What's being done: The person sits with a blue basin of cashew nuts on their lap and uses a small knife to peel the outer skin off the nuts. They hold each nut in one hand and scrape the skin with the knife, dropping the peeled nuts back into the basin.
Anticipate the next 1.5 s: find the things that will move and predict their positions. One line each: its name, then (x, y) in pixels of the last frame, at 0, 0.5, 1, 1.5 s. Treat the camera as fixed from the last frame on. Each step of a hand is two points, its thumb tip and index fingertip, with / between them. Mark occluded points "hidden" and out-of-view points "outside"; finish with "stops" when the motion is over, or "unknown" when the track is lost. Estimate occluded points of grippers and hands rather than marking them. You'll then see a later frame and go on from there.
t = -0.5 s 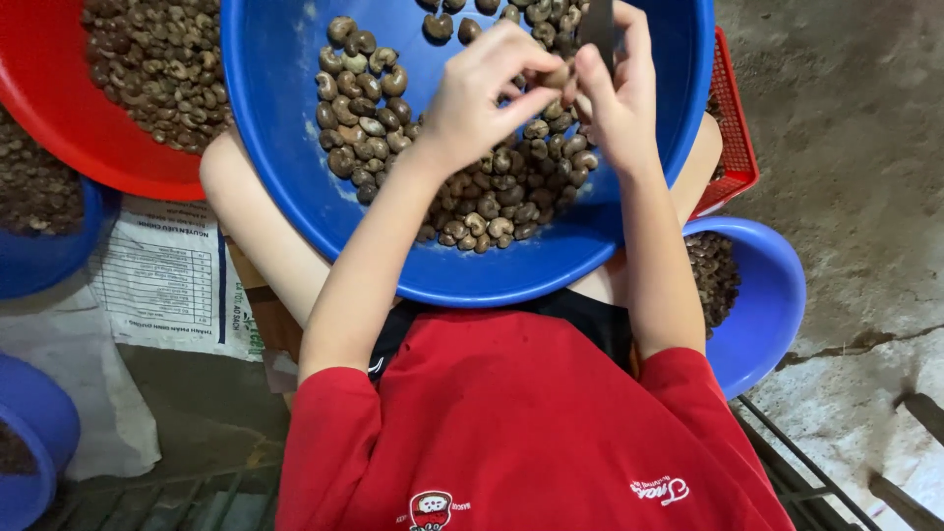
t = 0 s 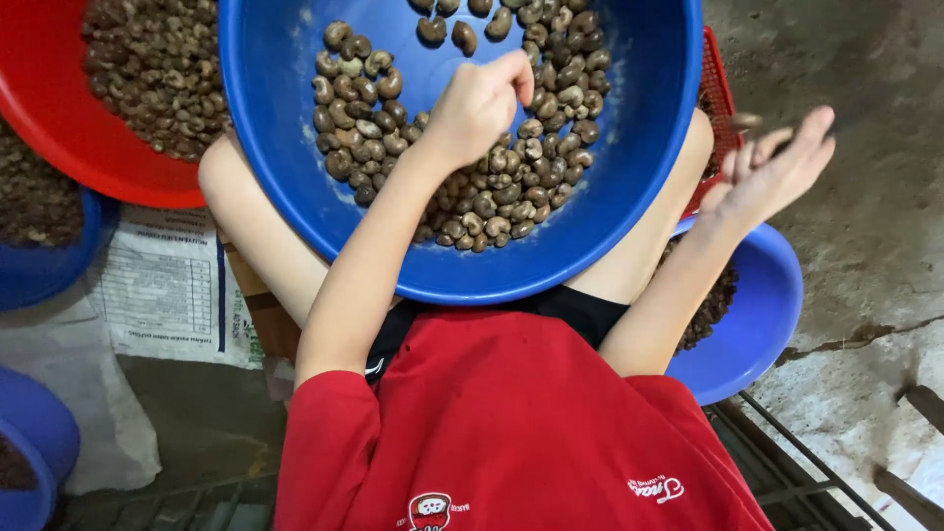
small knife: (705, 77) (818, 116) (736, 70) (648, 18)
pile of brown cashew nuts: (501, 177) (488, 126) (479, 84) (476, 88)
left hand: (505, 93)/(527, 104) (556, 173)/(586, 131) (536, 87)/(546, 57) (565, 99)/(576, 88)
right hand: (835, 121)/(834, 108) (778, 120)/(783, 116) outside (628, 10)/outside

